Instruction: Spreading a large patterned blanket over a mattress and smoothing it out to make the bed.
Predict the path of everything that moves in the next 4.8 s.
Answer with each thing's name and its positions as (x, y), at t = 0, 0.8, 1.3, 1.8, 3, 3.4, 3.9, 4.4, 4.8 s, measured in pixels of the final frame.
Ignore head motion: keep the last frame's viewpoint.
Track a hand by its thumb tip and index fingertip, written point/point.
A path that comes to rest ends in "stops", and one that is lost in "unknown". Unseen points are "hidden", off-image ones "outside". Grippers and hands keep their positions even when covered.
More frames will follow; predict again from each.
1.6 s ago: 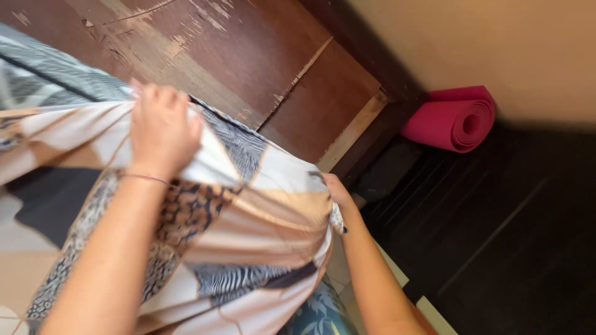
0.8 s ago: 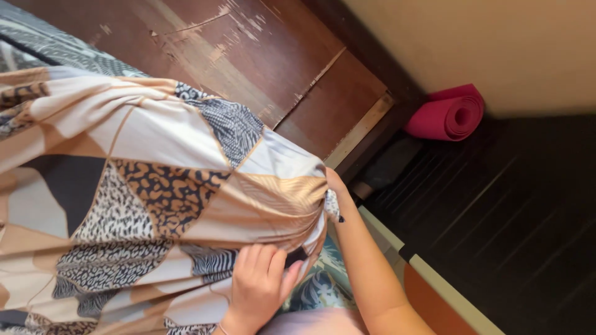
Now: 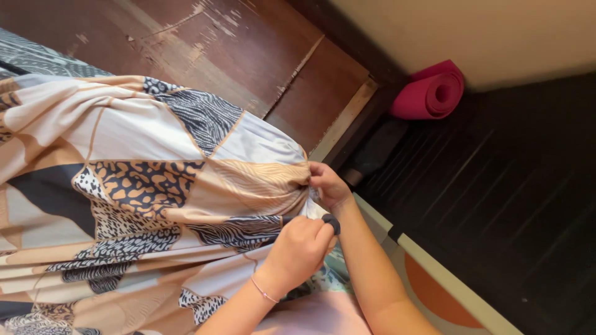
triangle-patterned blanket: (140, 209) (135, 205) (141, 195) (140, 188) (134, 206) (161, 206) (158, 190) (115, 235) (125, 248)
left hand: (329, 232)/(319, 243) (264, 122)/(262, 125) (230, 105)/(230, 110) (243, 74)/(245, 77) (261, 165)/(259, 142) (141, 106)/(131, 95) (184, 101)/(173, 67) (229, 162)/(224, 164) (249, 216)/(240, 199)
right hand: (307, 184)/(296, 168) (297, 154)/(294, 144) (301, 154)/(294, 158) (299, 177)/(307, 176) (296, 174)/(294, 170) (297, 176)/(294, 172) (303, 169)/(297, 168) (287, 196)/(283, 195) (294, 194)/(290, 194)

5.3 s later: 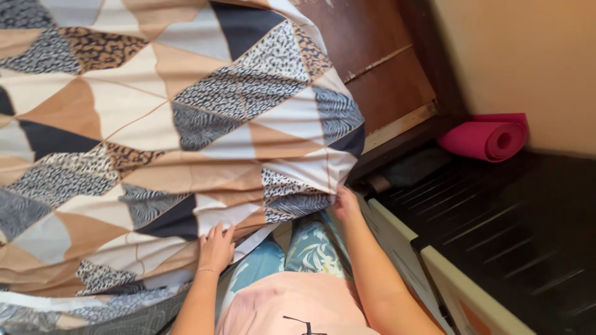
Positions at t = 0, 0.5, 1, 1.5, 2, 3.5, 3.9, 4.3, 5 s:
triangle-patterned blanket: (158, 144) (139, 156) (134, 179) (156, 195) (166, 203) (131, 195) (125, 183) (120, 185) (94, 184)
left hand: (235, 242)/(235, 223) (212, 273)/(216, 266) (207, 308)/(210, 305) (212, 321)/(214, 318) outside outside outside/(95, 329) (88, 332)/(100, 324) (97, 334)/(103, 330)
right hand: (330, 182)/(331, 181) (301, 216)/(307, 211) (286, 237)/(283, 231) (304, 254)/(302, 246) (292, 248)/(295, 240) (197, 297)/(214, 297) (205, 295)/(222, 297) (206, 299)/(219, 298) (196, 326)/(201, 322)

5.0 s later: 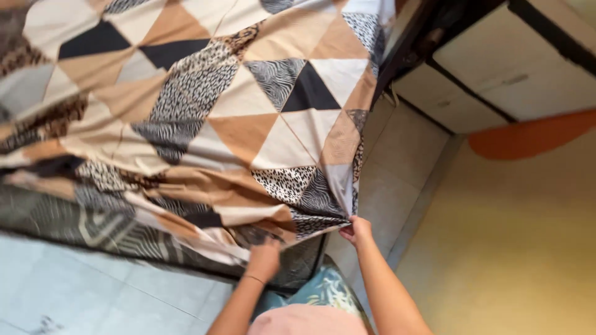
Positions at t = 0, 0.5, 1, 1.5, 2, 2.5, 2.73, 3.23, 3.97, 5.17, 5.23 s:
triangle-patterned blanket: (205, 121) (206, 110) (175, 93) (172, 93) (164, 99) (163, 93) (150, 89) (170, 85) (231, 138) (205, 119) (203, 114)
left hand: (278, 252)/(278, 249) (227, 231)/(237, 216) (231, 273)/(229, 270) (192, 245)/(204, 235) (182, 255)/(184, 246) (164, 268)/(175, 259) (164, 243)/(184, 224) (134, 239)/(154, 239) (151, 260)/(152, 259) unknown
right hand: (348, 216)/(348, 217) (320, 253)/(319, 252) (330, 256)/(327, 261) (276, 242)/(281, 245) (301, 269)/(299, 277) (223, 263)/(237, 267) (221, 227)/(238, 227) (257, 247)/(253, 243) (257, 270)/(255, 267) (237, 283)/(232, 282) (236, 281)/(230, 282)

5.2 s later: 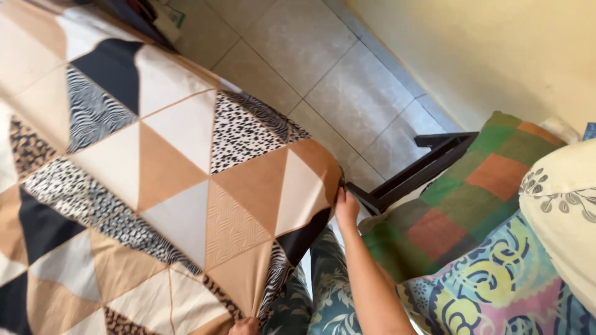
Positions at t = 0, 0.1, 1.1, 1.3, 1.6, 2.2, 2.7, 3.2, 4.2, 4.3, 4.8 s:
triangle-patterned blanket: (149, 186) (142, 187) (81, 222) (71, 203) (70, 189) (99, 187) (118, 193) (187, 218) stops
right hand: (341, 185)/(340, 191) (339, 186)/(338, 193) (300, 205)/(298, 184) (310, 181)/(310, 157) (316, 168)/(316, 143) (310, 151)/(294, 125) (317, 129)/(308, 125) outside outside outside outside

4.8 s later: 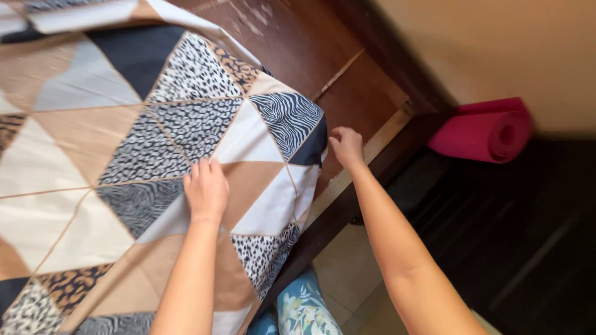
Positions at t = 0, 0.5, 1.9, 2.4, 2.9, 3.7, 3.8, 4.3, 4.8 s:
triangle-patterned blanket: (144, 172) (174, 151) (214, 147) (207, 154) (233, 148) (230, 148) (229, 149) (225, 146) (207, 142)
left hand: (219, 173)/(215, 168) (234, 126)/(233, 131) unknown
right hand: (330, 139)/(332, 131) (340, 87)/(338, 86) (329, 119)/(321, 119) (327, 130)/(321, 126) (318, 145)/(315, 137) (323, 141)/(317, 136) (323, 142)/(317, 138) (321, 139)/(312, 138) (317, 157)/(327, 146)

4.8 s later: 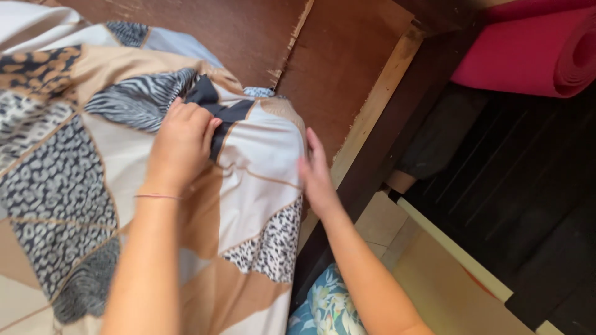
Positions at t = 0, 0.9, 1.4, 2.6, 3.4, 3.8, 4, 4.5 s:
triangle-patterned blanket: (135, 191) (114, 310) outside outside outside outside outside outside
left hand: (221, 121)/(209, 125) (143, 285)/(128, 288) outside outside outside outside outside outside
right hand: (298, 155)/(310, 130) (266, 298)/(258, 278) outside outside outside outside outside outside

